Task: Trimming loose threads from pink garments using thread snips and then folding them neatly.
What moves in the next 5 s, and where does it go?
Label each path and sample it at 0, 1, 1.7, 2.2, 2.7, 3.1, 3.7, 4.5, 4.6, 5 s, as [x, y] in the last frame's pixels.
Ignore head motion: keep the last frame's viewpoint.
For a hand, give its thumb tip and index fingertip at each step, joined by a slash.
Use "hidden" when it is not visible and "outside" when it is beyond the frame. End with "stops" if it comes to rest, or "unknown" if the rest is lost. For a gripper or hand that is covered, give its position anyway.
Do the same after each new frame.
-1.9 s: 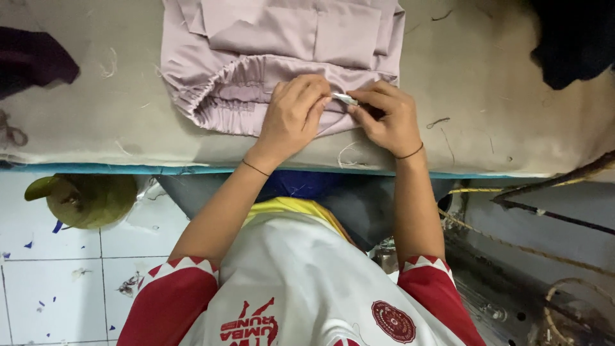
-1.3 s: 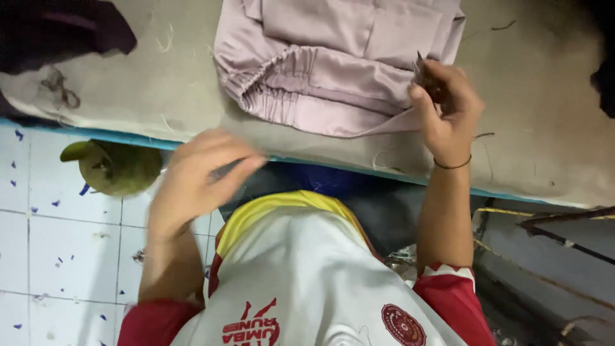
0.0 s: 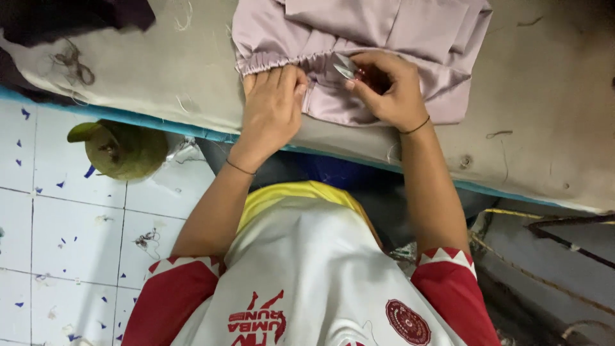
red-handled thread snips: [357, 73] [337, 86] [454, 82] [432, 132] [455, 53] [455, 28] stops
pink elastic-waist trousers: [360, 50] [363, 49] [358, 51] [353, 56] [357, 26] [355, 14] [348, 25] [354, 20] stops
left hand: [299, 88]/[302, 88] [249, 72]/[250, 72] [277, 83]/[240, 43] [339, 119]/[344, 102] [375, 58]/[380, 52] [403, 53]/[414, 38] [394, 118]/[381, 119] [394, 69]/[391, 69] [391, 78]/[396, 71] [384, 79]/[384, 75]
right hand: [347, 82]/[353, 62] [326, 94]/[330, 75] [434, 80]/[432, 59] [433, 142]/[424, 96] [447, 58]/[446, 49] [439, 28]/[443, 32] [442, 32]/[445, 35] [446, 32]/[442, 29] stops

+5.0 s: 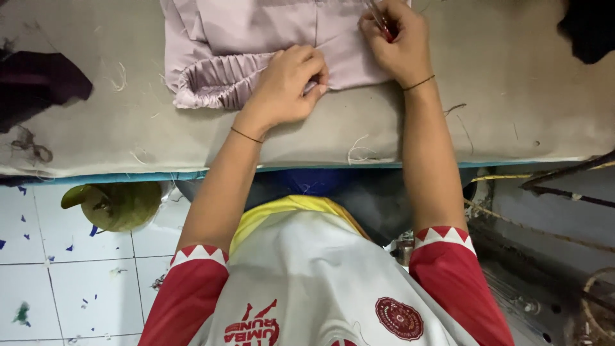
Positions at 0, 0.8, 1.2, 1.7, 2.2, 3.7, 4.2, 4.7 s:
red-handled thread snips: [382, 22] [383, 23] [363, 47] [347, 66] [443, 72] outside outside outside
pink elastic-waist trousers: [283, 38] [286, 35] [284, 38] [286, 43] [290, 54] [294, 18] [295, 19] [295, 9]
left hand: [323, 86]/[322, 83] [319, 54]/[312, 52] [307, 31]/[297, 29] [307, 28]/[299, 27] [154, 157]/[151, 167] outside/[153, 24] [169, 11]/[160, 10] [169, 14]/outside
right hand: [373, 26]/[369, 29] [369, 23]/[366, 24] [354, 50]/[353, 46] [338, 68]/[359, 74] [414, 70]/[420, 42] outside/[438, 15] [403, 6]/[432, 21] [403, 7]/[429, 20]

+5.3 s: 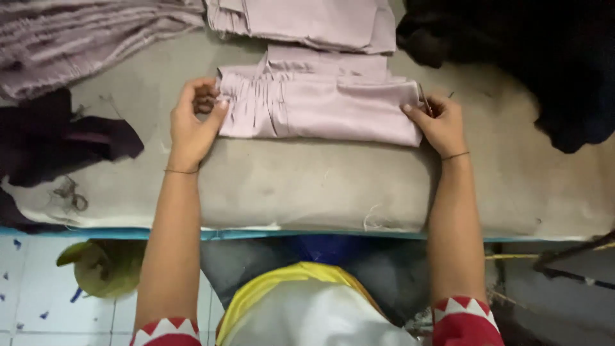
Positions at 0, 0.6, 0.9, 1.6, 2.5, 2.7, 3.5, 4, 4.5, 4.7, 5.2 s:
red-handled thread snips: [427, 104] [424, 110] [425, 109] [425, 112] [445, 150] [427, 136] [407, 100] [394, 103] [389, 105] [400, 144] [411, 104]
pink elastic-waist trousers: [320, 101] [321, 105] [319, 106] [319, 108] [315, 139] [316, 138] [313, 144] [318, 143] stops
left hand: [225, 106]/[214, 87] [228, 107]/[216, 88] [226, 107]/[214, 86] [229, 110]/[218, 84] [247, 195]/[241, 163] [255, 203]/[252, 178] [215, 120]/[213, 117] [267, 111]/[243, 64] [270, 111]/[272, 100] [266, 149]/[275, 142] [260, 118]/[260, 98]
right hand: [406, 110]/[416, 112] [408, 112]/[415, 110] [405, 112]/[414, 107] [405, 111]/[417, 119] [421, 163]/[426, 153] [406, 147]/[406, 131] [391, 96]/[393, 87] [376, 111]/[387, 83] [379, 117]/[379, 99] [396, 160]/[386, 146] [406, 115]/[405, 114]

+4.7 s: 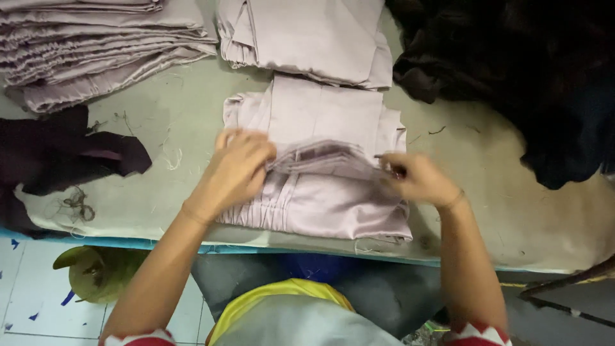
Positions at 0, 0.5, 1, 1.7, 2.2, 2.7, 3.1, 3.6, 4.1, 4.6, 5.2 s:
red-handled thread snips: [392, 168] [404, 131] [395, 96] [418, 118] [423, 130] [391, 183] [385, 60] [366, 32] [355, 17] [361, 74] [357, 67]
pink elastic-waist trousers: [317, 161] [315, 160] [319, 155] [313, 161] [312, 149] [313, 154] [247, 159] outside [94, 0] stops
pink elastic-waist trousers: [307, 37] [307, 37] [307, 37] [307, 37] [307, 37] [307, 37] [307, 37] [307, 37] [307, 37] [307, 15] [306, 13]
left hand: [264, 167]/[274, 160] [261, 137]/[262, 119] [280, 91]/[276, 83] [246, 119]/[223, 115] [254, 122]/[216, 109] [261, 187]/[231, 144] [157, 157]/[112, 62] outside [87, 19]/outside [269, 60]/[277, 45] [267, 22]/[264, 29]
right hand: [388, 183]/[379, 169] [399, 141]/[399, 140] [379, 103]/[382, 100] [396, 129]/[413, 138] [399, 137]/[416, 154] [368, 189]/[384, 182] [342, 113]/[387, 92] outside [333, 20]/[360, 36] [362, 81]/[358, 65] [365, 70]/[360, 51]

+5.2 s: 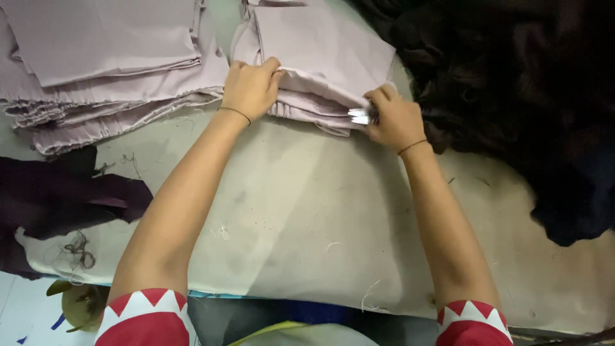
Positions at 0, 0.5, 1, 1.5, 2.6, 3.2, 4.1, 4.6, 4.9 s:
red-handled thread snips: [365, 115] [366, 99] [375, 76] [381, 53] hidden hidden [381, 98] [420, 115] [443, 182]
pink elastic-waist trousers: [317, 60] [319, 60] [316, 57] [315, 56] [342, 60] [330, 56] [318, 66] [335, 85] [341, 148]
left hand: [278, 71]/[275, 76] [301, 109]/[287, 62] [276, 77]/[286, 67] [283, 115]/[286, 49] [268, 55]/[282, 44] [268, 58]/[281, 43] [268, 80]/[274, 76] [275, 85]/[281, 80] [276, 137]/[285, 132]
right hand: [373, 118]/[369, 100] [373, 103]/[371, 101] [372, 83]/[384, 91] [367, 53]/[386, 69] unknown

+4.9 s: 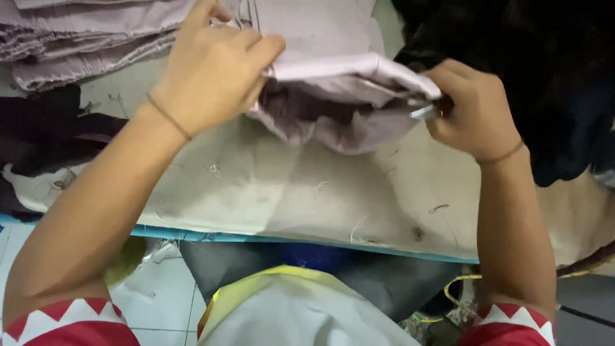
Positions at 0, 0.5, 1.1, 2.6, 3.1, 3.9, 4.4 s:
red-handled thread snips: [430, 110] [393, 195] [404, 72] [376, 195] [411, 123] [356, 110] [334, 109]
pink elastic-waist trousers: [332, 82] [310, 153] [311, 119] [313, 115] [312, 109] [312, 91] [313, 92]
left hand: [265, 58]/[274, 52] [265, 217]/[263, 175] [251, 53]/[246, 42] [258, 195]/[263, 175] [277, 106]/[278, 107] [313, 132]/[317, 115] [307, 111]/[308, 109]
right hand: [436, 108]/[418, 92] [366, 218]/[369, 182] [385, 81]/[399, 79] [362, 207]/[359, 183] [379, 133]/[404, 143] [352, 103]/[336, 99] [339, 107]/[330, 103]

